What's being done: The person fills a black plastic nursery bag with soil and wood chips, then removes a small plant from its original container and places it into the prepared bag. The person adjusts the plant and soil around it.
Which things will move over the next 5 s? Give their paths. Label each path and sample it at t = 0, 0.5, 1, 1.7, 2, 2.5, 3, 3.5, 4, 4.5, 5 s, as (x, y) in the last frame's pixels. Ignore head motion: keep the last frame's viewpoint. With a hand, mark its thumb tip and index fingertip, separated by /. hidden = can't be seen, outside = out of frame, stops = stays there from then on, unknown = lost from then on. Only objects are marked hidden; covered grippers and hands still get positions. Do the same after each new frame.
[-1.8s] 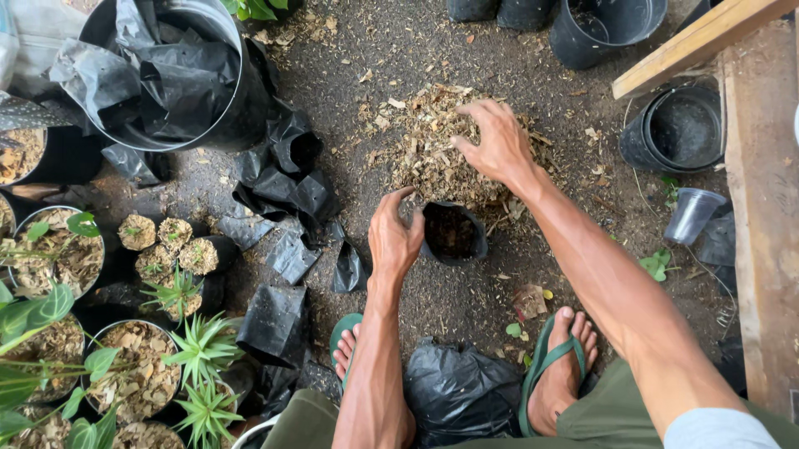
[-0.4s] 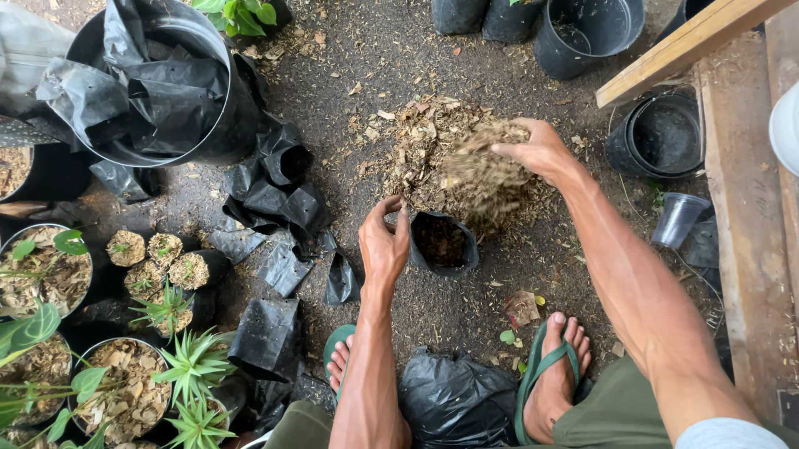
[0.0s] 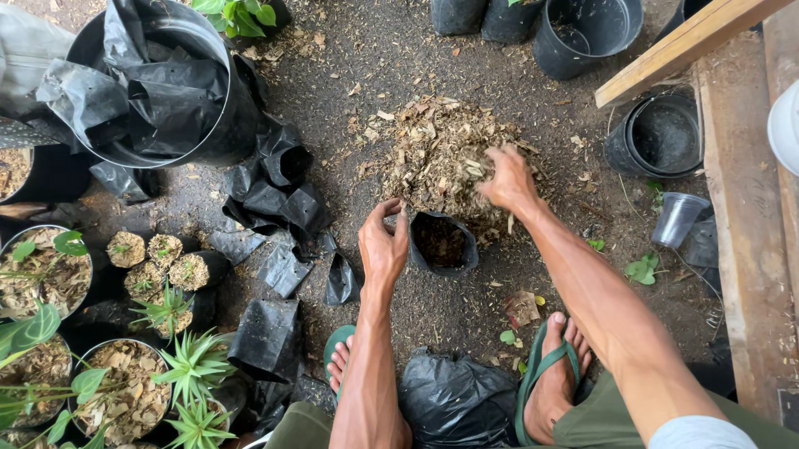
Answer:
left hand: (402, 214)/(395, 200) (398, 216)/(391, 203) (399, 218)/(391, 205) (423, 223)/(399, 243) (432, 243)/(406, 256) (419, 252)/(405, 250) (420, 251)/(406, 255) (435, 225)/(424, 213) (430, 224)/(419, 214) (424, 223)/(405, 217) (414, 220)/(398, 218)
right hand: (468, 192)/(485, 154) (477, 221)/(517, 171) (494, 168)/(500, 161) (471, 190)/(461, 154) (487, 178)/(495, 153) (450, 252)/(441, 232) (443, 248)/(438, 230) (460, 248)/(447, 230) (451, 253)/(443, 251) (464, 179)/(450, 150) (472, 180)/(477, 165)

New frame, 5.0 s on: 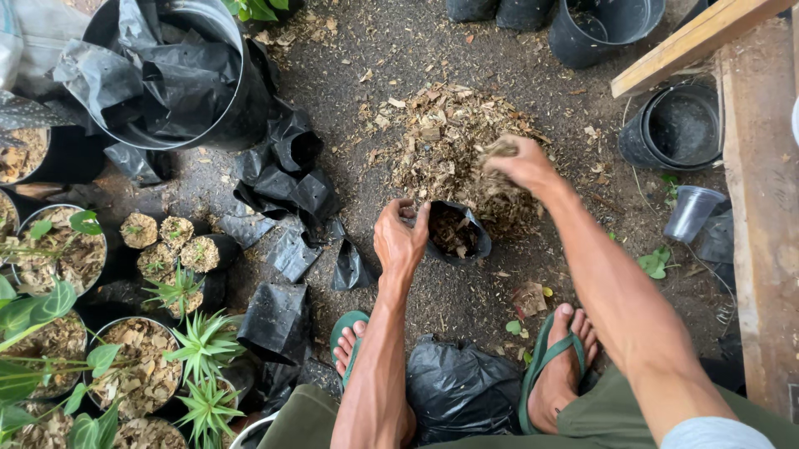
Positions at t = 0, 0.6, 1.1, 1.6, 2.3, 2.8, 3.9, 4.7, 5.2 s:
black plastic nursery bag: (456, 232) (457, 232) (457, 234) (453, 234) (443, 232) (448, 238) stops
left hand: (424, 207)/(408, 205) (419, 203)/(408, 205) (426, 205)/(411, 221) (433, 237)/(417, 240) (428, 245)/(414, 241) (440, 230)/(410, 239) (417, 228)/(408, 233) (420, 228)/(411, 233) (425, 248)/(405, 248)
right hand: (483, 169)/(488, 153) (477, 203)/(485, 176) (533, 143)/(525, 149) (465, 201)/(463, 201) (461, 230)/(445, 219) (450, 221)/(474, 222) (469, 226)/(488, 227) (422, 226)/(418, 236) (425, 240)/(430, 252)

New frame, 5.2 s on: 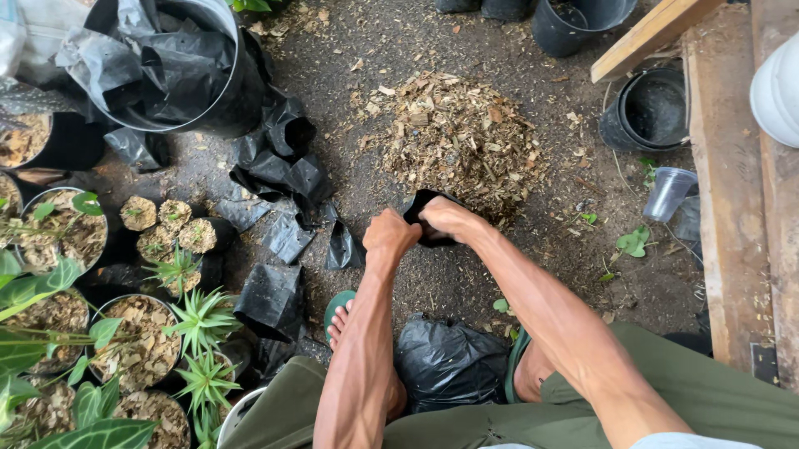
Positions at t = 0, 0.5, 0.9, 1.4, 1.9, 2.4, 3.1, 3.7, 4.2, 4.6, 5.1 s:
left hand: (413, 226)/(395, 227) (404, 210)/(395, 195) (409, 200)/(407, 200) (434, 196)/(432, 183) (446, 193)/(447, 182) (429, 211)/(388, 216) (399, 202)/(387, 203) (399, 195)/(389, 205) (399, 205)/(391, 205) (399, 213)/(386, 211) (406, 219)/(396, 219)
right hand: (413, 217)/(417, 227) (438, 229)/(426, 222) (437, 232)/(425, 222) (429, 225)/(423, 214) (410, 213)/(417, 215) (446, 200)/(462, 179) (450, 222)/(473, 226) (431, 199)/(422, 200) (410, 195)/(400, 197) (400, 205)/(401, 216) (469, 207)/(473, 209)

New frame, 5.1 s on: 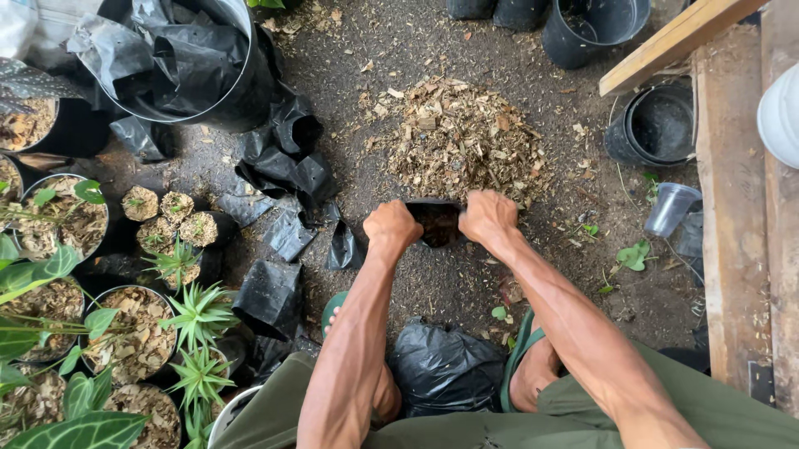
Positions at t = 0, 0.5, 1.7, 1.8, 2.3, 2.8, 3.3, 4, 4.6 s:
black plastic nursery bag: (436, 222) (438, 223) (435, 226) (437, 228) (435, 228) (430, 224) (424, 217) (412, 217) (412, 217)
left hand: (410, 222)/(400, 221) (406, 215)/(397, 216) (408, 219)/(393, 220) (414, 226)/(392, 224) (405, 221)/(392, 219) (417, 216)/(387, 217) (399, 224)/(385, 219) (378, 227)/(367, 233) (349, 196)/(370, 232)
right hand: (474, 213)/(477, 215) (429, 212)/(419, 215) (457, 217)/(476, 217) (442, 216)/(476, 212) (462, 218)/(473, 221) (443, 219)/(475, 223) (444, 202)/(454, 206) (483, 214)/(479, 220) (440, 175)/(445, 175)

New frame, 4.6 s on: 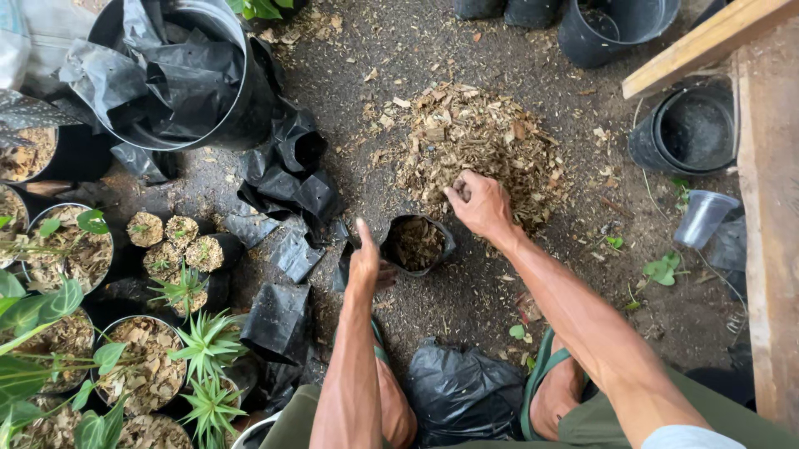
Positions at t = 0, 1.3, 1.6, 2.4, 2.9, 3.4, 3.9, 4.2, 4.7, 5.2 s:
black plastic nursery bag: (417, 244) (417, 244) (429, 244) (445, 225) (445, 225) (445, 225) (452, 227) (447, 229) stops
left hand: (355, 219)/(379, 252) (381, 214)/(387, 241) (402, 239)/(395, 246) (421, 174)/(399, 184) (424, 154)/(403, 164) (418, 166)/(398, 176) (440, 219)/(424, 212) (428, 247)/(417, 207) (433, 246)/(419, 209) (418, 244)/(410, 205)
right hand: (451, 193)/(456, 191) (465, 207)/(481, 207) (458, 222)/(476, 239) (484, 191)/(505, 139) (526, 120)/(530, 116) (497, 172)/(482, 143) (495, 178)/(506, 147) (457, 222)/(454, 198) (494, 180)/(507, 157) (454, 217)/(451, 198)

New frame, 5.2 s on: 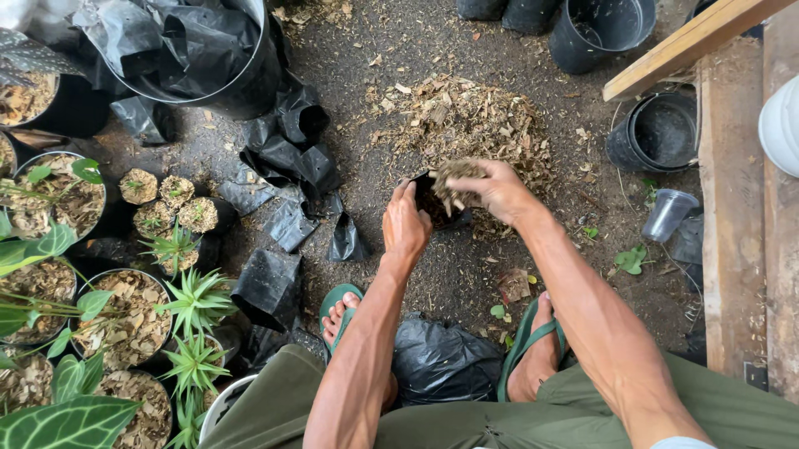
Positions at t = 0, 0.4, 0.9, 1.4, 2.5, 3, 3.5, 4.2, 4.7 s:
left hand: (415, 207)/(411, 171) (419, 213)/(417, 172) (421, 201)/(420, 165) (421, 182)/(396, 168) (413, 174)/(406, 178) (415, 196)/(397, 206) (433, 211)/(427, 229) (422, 178)/(392, 185) (421, 187)/(388, 184)
right hand: (450, 185)/(448, 170) (440, 196)/(438, 181) (440, 194)/(432, 190) (438, 187)/(438, 184) (415, 174)/(410, 174) (419, 194)/(419, 203) (446, 209)/(435, 213) (454, 181)/(487, 203) (443, 210)/(476, 227)

